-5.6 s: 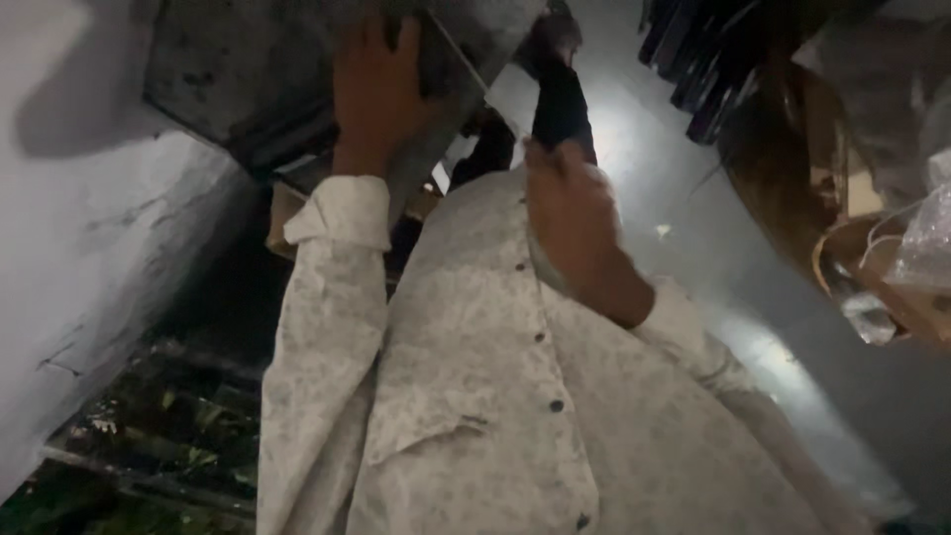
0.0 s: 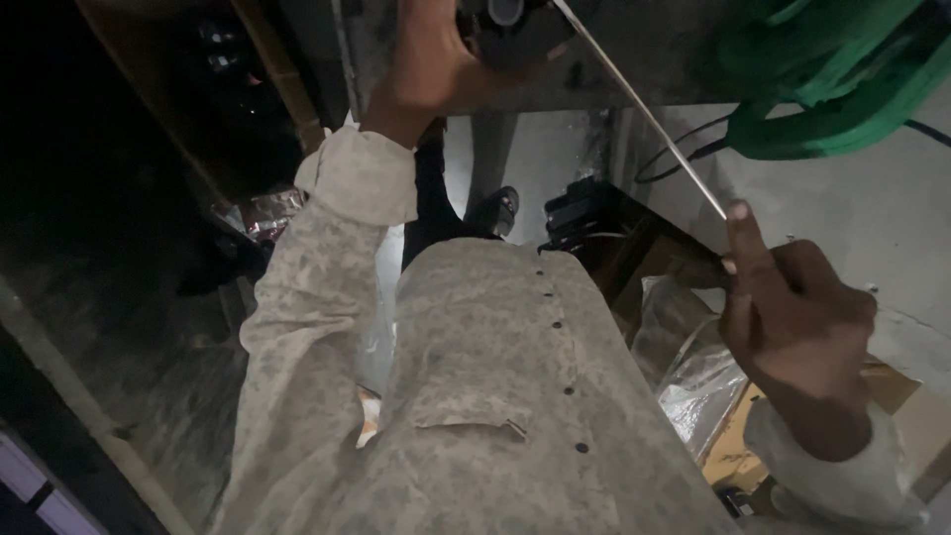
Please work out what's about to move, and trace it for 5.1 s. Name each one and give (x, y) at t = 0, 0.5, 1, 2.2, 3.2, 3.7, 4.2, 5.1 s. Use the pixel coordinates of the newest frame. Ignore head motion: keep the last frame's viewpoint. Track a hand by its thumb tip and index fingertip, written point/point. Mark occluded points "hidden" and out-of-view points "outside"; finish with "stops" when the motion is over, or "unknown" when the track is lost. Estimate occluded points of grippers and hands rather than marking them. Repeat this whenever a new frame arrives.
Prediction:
cartridge drum unit with green roller: hidden hidden (565, 38) (602, 57) (613, 74) (642, 26) (574, 20) (596, 40)
black cartridge toner hopper: hidden hidden (514, 55) (538, 17) (540, 67) (591, 42) (513, 46) (428, 41)
green-handled screwdriver: (713, 201) (670, 180) (699, 65) outside stops
right hand: (741, 264)/(732, 209) (705, 239)/(695, 197) (625, 94)/(652, 62) outside (485, 132)/(508, 90) (538, 52)/(553, 23) (610, 38)/(559, 20) (624, 17)/(623, 47)

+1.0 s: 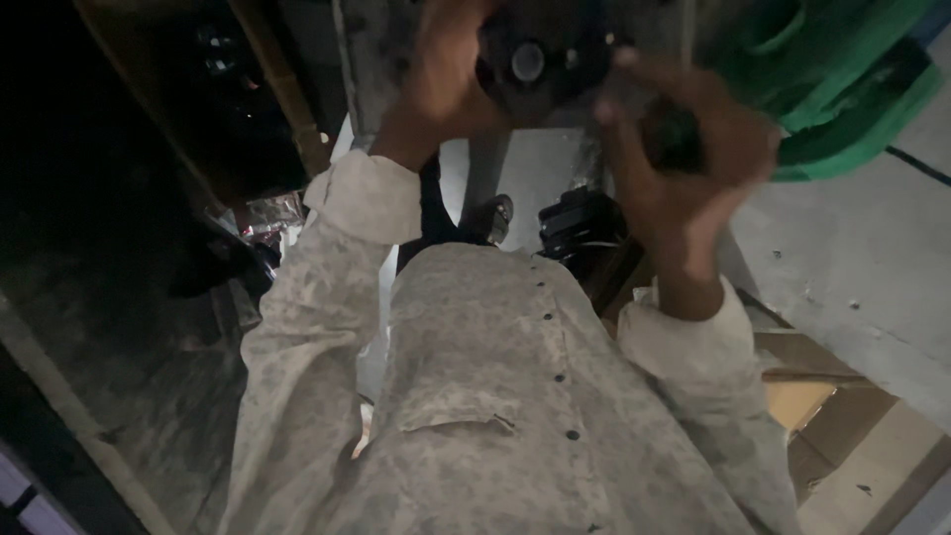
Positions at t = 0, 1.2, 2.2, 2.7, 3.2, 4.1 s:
cartridge drum unit with green roller: (562, 56) (596, 77) (606, 91) (634, 47) (570, 38) (591, 57)
black cartridge toner hopper: (513, 71) (537, 39) (537, 83) (586, 60) (511, 61) (432, 56)
green-handled screwdriver: (684, 89) outside stops
left hand: (544, 97)/outside (601, 137)/(652, 43) (676, 115)/(710, 12) (724, 50)/outside unknown
right hand: (617, 113)/(641, 84) outside (483, 142)/(506, 102) (535, 68)/(550, 40) (603, 56)/(556, 37) (617, 36)/(616, 64)

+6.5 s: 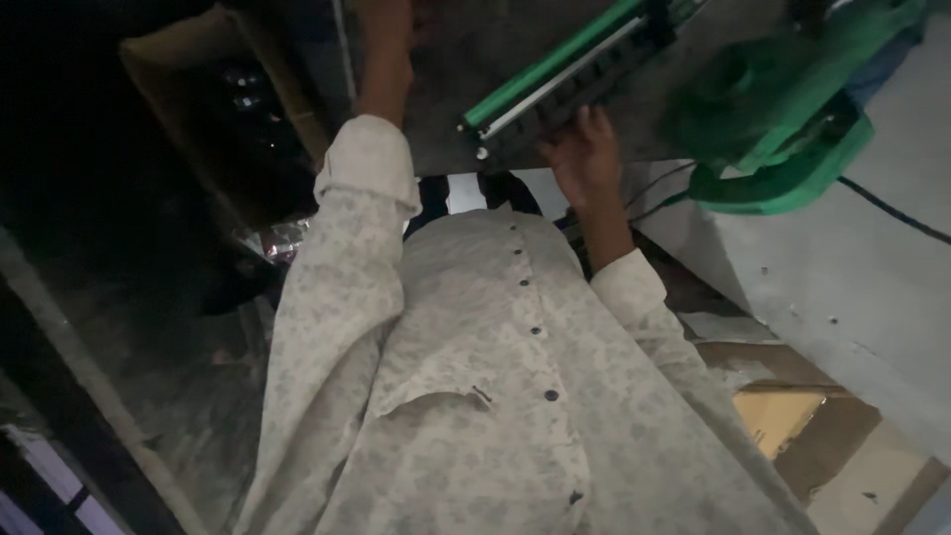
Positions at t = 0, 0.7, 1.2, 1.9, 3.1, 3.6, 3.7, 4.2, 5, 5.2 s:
cartridge drum unit with green roller: (576, 82) (523, 72) (494, 102) (516, 135) (570, 89) (516, 72) (518, 71) (517, 84) (491, 85) (495, 86)
left hand: outside (403, 107)/(403, 81) (382, 97)/(383, 66) (403, 6)/(443, 14) (176, 136)/(186, 119) (144, 200)/(129, 196) (167, 196)/(149, 190) (374, 127)/(362, 104) (408, 75)/(387, 49) (408, 75)/(386, 50)
right hand: (586, 108)/(574, 95) (538, 112)/(536, 97) (491, 137)/(497, 119) (498, 147)/(520, 119) (570, 121)/(553, 107) (523, 94)/(512, 90) (526, 92)/(516, 91) (536, 111)/(519, 122) (558, 107)/(571, 95) (599, 99)/(620, 85)

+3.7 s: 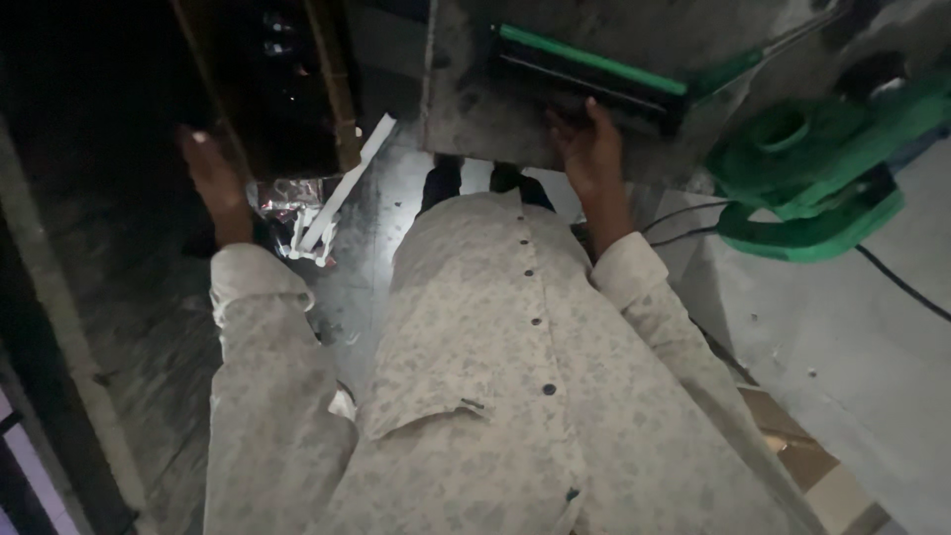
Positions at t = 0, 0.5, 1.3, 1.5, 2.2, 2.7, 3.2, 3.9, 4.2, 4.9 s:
cartridge drum unit with green roller: (588, 77) (579, 90) (565, 83) (566, 86) (577, 81) (584, 96) (592, 95) (563, 128) (559, 65) (541, 84)
left hand: (208, 120)/(186, 110) (438, 99)/(431, 74) (487, 55)/(474, 25) (485, 55)/(472, 25) (470, 36)/outside (482, 40)/(471, 0) (467, 48)/(465, 9) (498, 60)/(506, 24) (447, 16)/outside (506, 71)/(508, 2)
right hand: (591, 99)/(580, 96) (593, 119)/(570, 128) (622, 120)/(636, 111) (658, 121)/(679, 113) (677, 161)/(729, 155) (671, 186)/(747, 179) (672, 200)/(791, 194) (589, 266)/(682, 237) (667, 145)/(706, 137) (606, 152)/(626, 129)

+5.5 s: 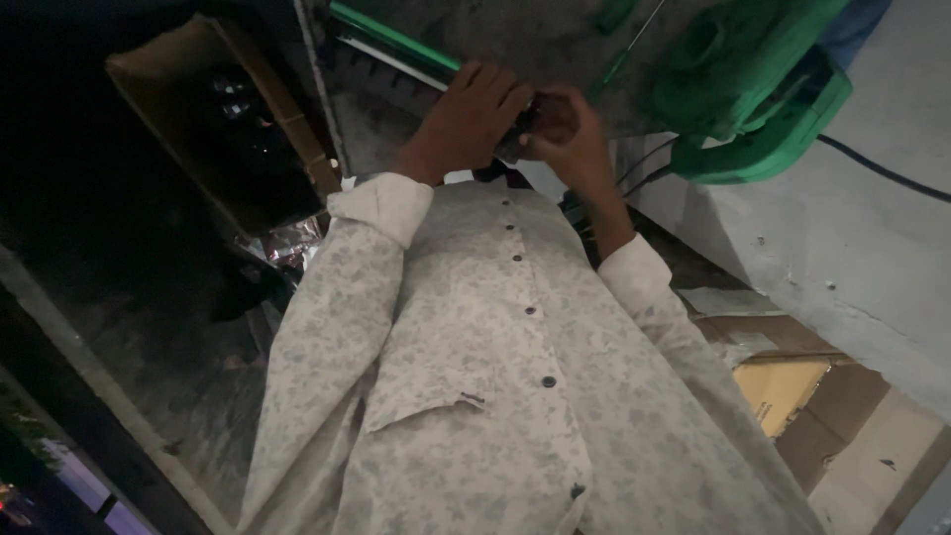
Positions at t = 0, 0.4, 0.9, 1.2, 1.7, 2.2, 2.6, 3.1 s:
cartridge drum unit with green roller: (423, 71) (423, 69) (503, 120) (459, 123) (457, 113) (435, 78) (512, 140) (430, 37)
left hand: (512, 125)/(527, 89) (503, 125)/(527, 88) (530, 172)/(514, 56) (502, 137)/(476, 41) (509, 138)/(473, 15) (454, 152)/outside (558, 156)/(550, 54) (538, 115)/(590, 76)
right hand: (522, 136)/(537, 93) (519, 139)/(535, 91) (583, 108)/(583, 68) (576, 112)/(579, 76) (574, 104)/(579, 71) (579, 104)/(584, 74) (587, 108)/(604, 89) (552, 169)/(628, 82)

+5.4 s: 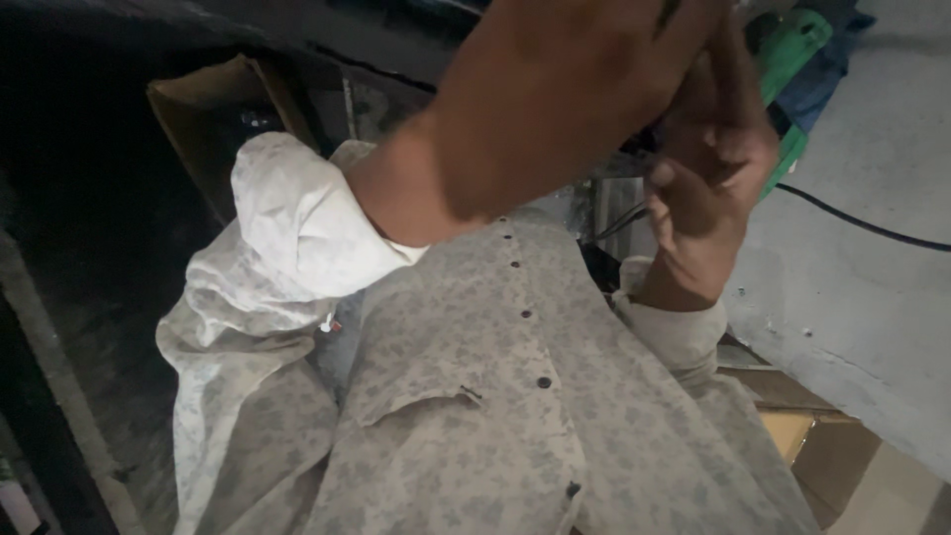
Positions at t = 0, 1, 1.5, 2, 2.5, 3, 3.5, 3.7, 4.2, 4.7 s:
cartridge drum unit with green roller: (446, 45) (618, 91) (563, 70) (529, 34) (549, 156) (530, 166) (568, 148) (571, 152) (573, 147) (576, 142)
left hand: (665, 39)/outside (595, 129)/outside (611, 145)/(658, 29) (564, 179)/(643, 213) (529, 228)/(529, 86) (517, 219)/(499, 84) (612, 187)/(554, 73) (622, 209)/(547, 91) (620, 202)/(549, 84) (621, 194)/(546, 81)
right hand: (650, 160)/(690, 54) (638, 179)/(697, 74) (574, 133)/(584, 99) (591, 92)/(562, 52) (608, 195)/(544, 188) (658, 102)/(594, 92) (633, 67)/(584, 61) (633, 63)/(588, 58) stops

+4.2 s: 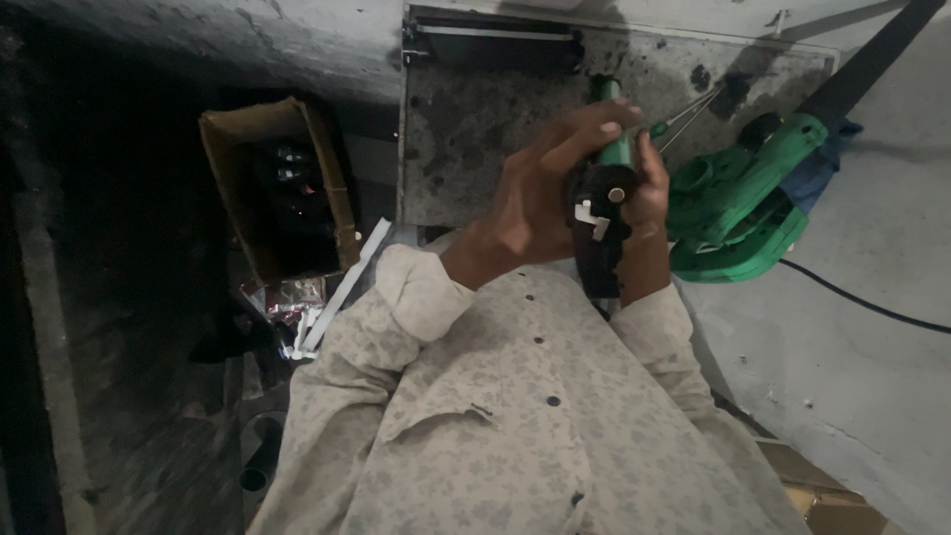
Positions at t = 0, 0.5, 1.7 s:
cartridge drum unit with green roller: (603, 193) (605, 190) (551, 81)
left hand: (647, 233)/(612, 131) (648, 227)/(610, 128) (545, 112)/(482, 48)
right hand: (651, 137)/(617, 128) (654, 138)/(619, 128) (686, 180)/(677, 112)

